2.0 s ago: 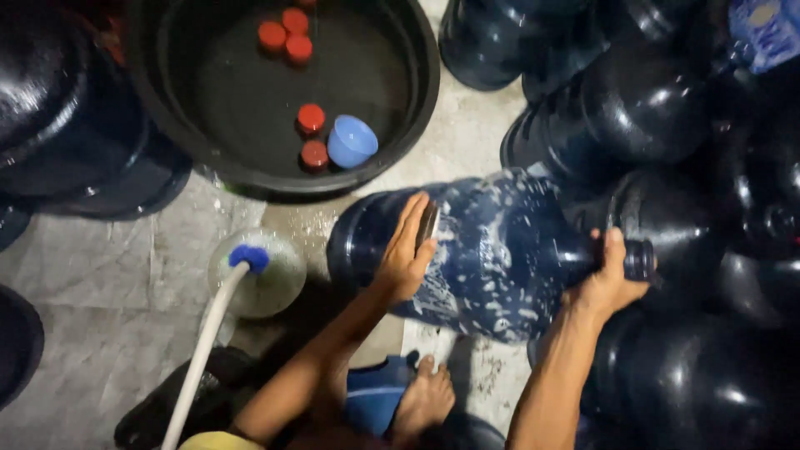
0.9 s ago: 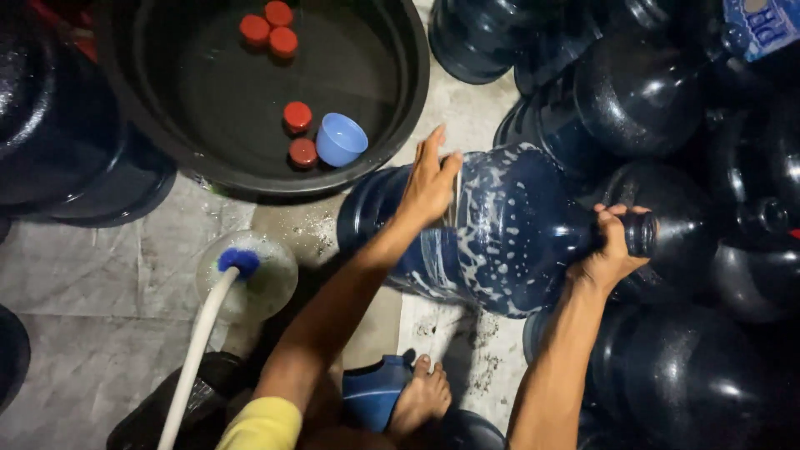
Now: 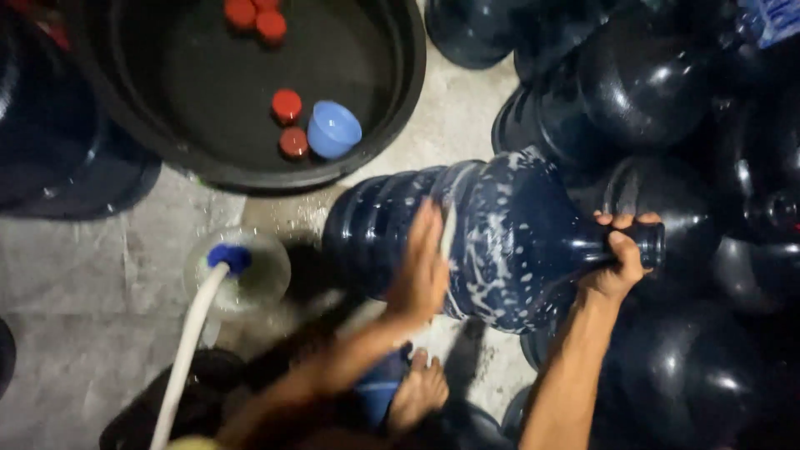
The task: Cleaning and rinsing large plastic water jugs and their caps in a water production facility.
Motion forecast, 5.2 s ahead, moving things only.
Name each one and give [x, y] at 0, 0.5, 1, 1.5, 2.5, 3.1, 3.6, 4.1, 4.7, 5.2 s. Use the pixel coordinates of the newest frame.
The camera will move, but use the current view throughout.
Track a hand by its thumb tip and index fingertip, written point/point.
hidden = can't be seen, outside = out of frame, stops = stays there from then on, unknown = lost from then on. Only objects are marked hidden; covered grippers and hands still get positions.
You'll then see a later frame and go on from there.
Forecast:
soapy blue water jug: [481, 240] [491, 227] [497, 207] [482, 222] [485, 257] [512, 241] [489, 252] [492, 258] [487, 243] [493, 242]
small hand scrub brush: [446, 234] [437, 272] [445, 227] [461, 158] [446, 225] [464, 259] [413, 199] [424, 176] [417, 180] [417, 251]
left hand: [446, 258]/[446, 218] [449, 298]/[436, 255] [465, 271]/[445, 228] [454, 199]/[459, 164] [444, 255]/[444, 211] [467, 275]/[455, 229] [425, 230]/[414, 192] [434, 191]/[422, 173] [420, 214]/[420, 175] [424, 265]/[422, 222]
right hand: [616, 242]/[644, 226] [639, 232]/[660, 225] [643, 215]/[646, 215] [612, 213]/[642, 212] [636, 240]/[666, 227] [646, 228]/[665, 228] [620, 275]/[652, 251] [634, 264]/[657, 244] [629, 242]/[652, 225] [646, 226]/[657, 220]

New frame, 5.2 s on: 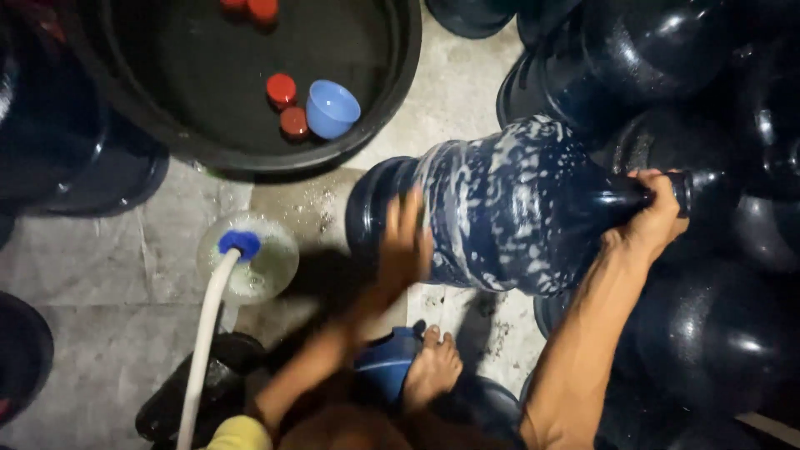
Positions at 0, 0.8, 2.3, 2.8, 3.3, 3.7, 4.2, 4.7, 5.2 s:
soapy blue water jug: [498, 210] [486, 213] [483, 239] [480, 222] [492, 202] [487, 228] [480, 236] [482, 228] [486, 218]
small hand scrub brush: [421, 225] [416, 171] [382, 246] [374, 245] [390, 230] [398, 240] [389, 205] [376, 221] [393, 231]
left hand: [430, 239]/[424, 196] [421, 194]/[418, 148] [395, 249]/[376, 212] [387, 251]/[363, 221] [399, 237]/[377, 204] [401, 245]/[387, 210] [381, 213]/[372, 183] [380, 233]/[366, 202] [404, 239]/[384, 204]
right hand: [653, 177]/[665, 169] [648, 188]/[637, 185] [632, 240]/[640, 213] [650, 227]/[668, 208] [646, 197]/[660, 197] [649, 219]/[661, 217] [627, 224]/[650, 207] [631, 198]/[642, 188] [645, 205]/[657, 200]

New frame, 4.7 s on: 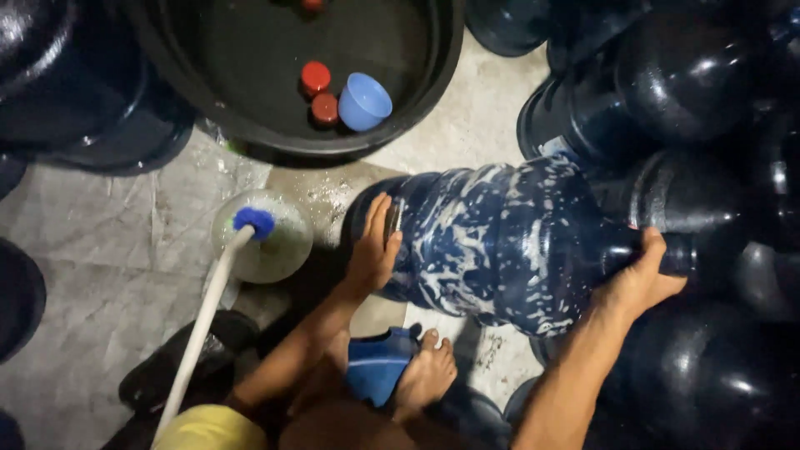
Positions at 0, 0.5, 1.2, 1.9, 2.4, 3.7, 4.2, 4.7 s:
soapy blue water jug: [498, 246] [501, 236] [502, 230] [448, 225] [471, 197] [481, 193] [494, 187] [479, 188]
small hand scrub brush: [392, 221] [408, 235] [415, 186] [372, 264] [425, 278] hidden [441, 263] [387, 204]
left hand: [394, 234]/[385, 201] [418, 243]/[404, 206] [419, 198]/[417, 164] [381, 276]/[385, 237] [425, 274]/[439, 258] [273, 255]/[266, 255] [421, 239]/[417, 210] [401, 218]/[394, 190]
right hand: [654, 241]/[665, 233] [663, 250]/[676, 247] [656, 234]/[674, 223] [541, 179]/[545, 177] [475, 230]/[495, 207] [452, 229]/[460, 204] [468, 234]/[473, 209] [468, 250]/[471, 229]

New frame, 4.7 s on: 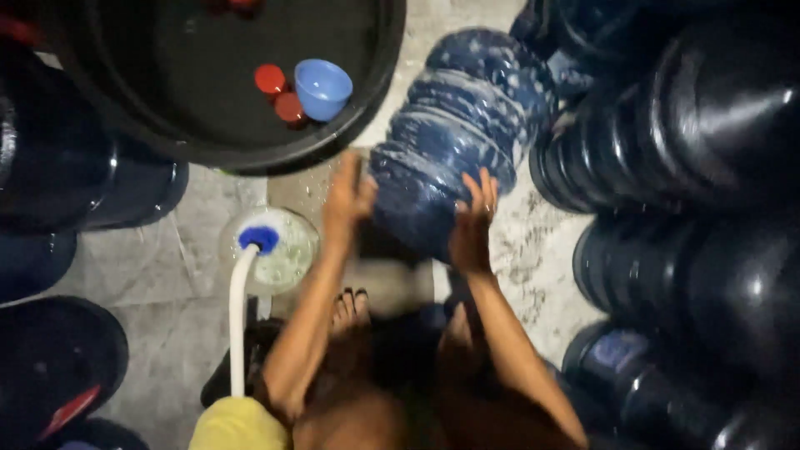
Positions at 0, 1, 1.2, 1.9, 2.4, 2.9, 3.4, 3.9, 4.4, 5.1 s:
soapy blue water jug: [456, 140] [471, 152] [461, 148] [450, 137] [443, 136] [461, 148] [475, 143] [461, 137] [453, 133] [467, 131]
small hand scrub brush: [364, 185] [387, 184] [419, 189] [364, 178] [449, 231] [397, 209] [406, 192] [388, 196] [438, 210] [408, 189]
left hand: [381, 195]/[369, 169] [406, 199]/[388, 159] [431, 208]/[422, 160] [382, 192]/[381, 177] [457, 247]/[453, 217] [407, 212]/[398, 190] [419, 199]/[404, 153] [407, 198]/[408, 169] [444, 230]/[442, 185] [426, 195]/[405, 163]
right hand: [461, 209]/[461, 185] [501, 230]/[485, 236] [508, 208]/[514, 209] [456, 196]/[514, 170] [469, 207]/[521, 188] [471, 200]/[520, 184] [510, 213]/[503, 217] [465, 190]/[507, 164] [497, 198]/[522, 179] [485, 191]/[523, 176]

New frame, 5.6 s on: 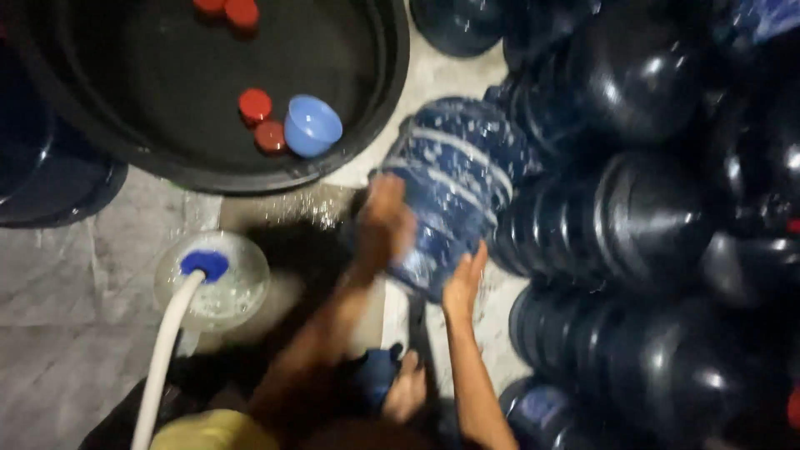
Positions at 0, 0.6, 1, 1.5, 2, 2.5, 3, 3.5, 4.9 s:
soapy blue water jug: [444, 194] [439, 183] [523, 204] [528, 154] [495, 176] [497, 175] [529, 145] [535, 138] [524, 127]
small hand scrub brush: [398, 221] [340, 215] [403, 182] [583, 247] [573, 99] [577, 82] [531, 83] [498, 143] [454, 154]
left hand: [404, 191]/[404, 183] [340, 208]/[335, 191] [423, 205]/[398, 122] [560, 233]/[629, 197] [569, 146]/[617, 68] [569, 148]/[614, 66] [520, 143]/[572, 90] [503, 185]/[539, 101] [475, 166]/[439, 98]
right hand: [467, 250]/[479, 235] [488, 259]/[479, 255] [561, 267]/[580, 252] [608, 213]/[655, 187] [572, 231]/[629, 180] [584, 223]/[640, 182] [627, 179]/[661, 164] [624, 170]/[663, 157] [618, 143]/[654, 128]

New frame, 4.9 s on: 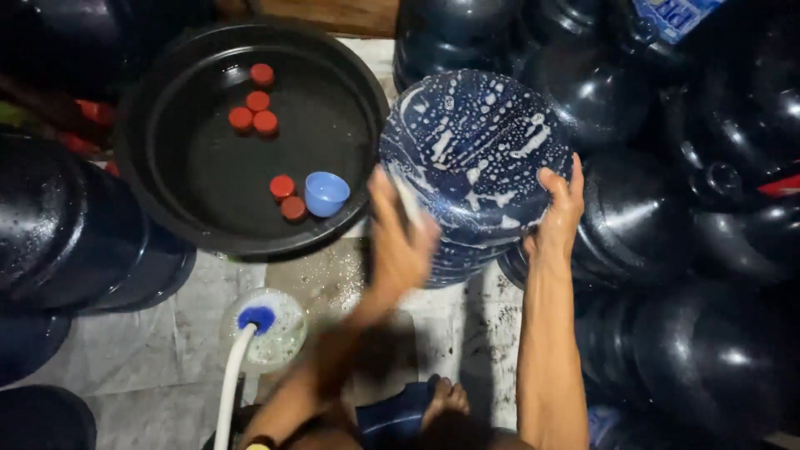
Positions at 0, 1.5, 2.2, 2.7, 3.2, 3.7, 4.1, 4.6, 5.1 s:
soapy blue water jug: [472, 172] [448, 185] [418, 215] [450, 190] [447, 185] [463, 186] [475, 172] [463, 186] [478, 183]
small hand scrub brush: [405, 202] [405, 142] [468, 177] [490, 229] [458, 147] [403, 131] [451, 207] [363, 179] [401, 186]
left hand: [423, 207]/[385, 168] [444, 179]/[452, 135] [476, 186]/[482, 133] [473, 216]/[496, 170] [472, 169]/[473, 123] [444, 163]/[447, 117] [442, 217]/[451, 159] [389, 188]/[352, 138] [422, 199]/[382, 150]
right hand: [543, 167]/[575, 149] [519, 182]/[543, 150] [495, 201]/[506, 153] [532, 182]/[547, 146] [536, 187]/[552, 151] [542, 189]/[561, 155] [560, 173]/[578, 150] [523, 206]/[564, 192] [552, 177]/[573, 149]

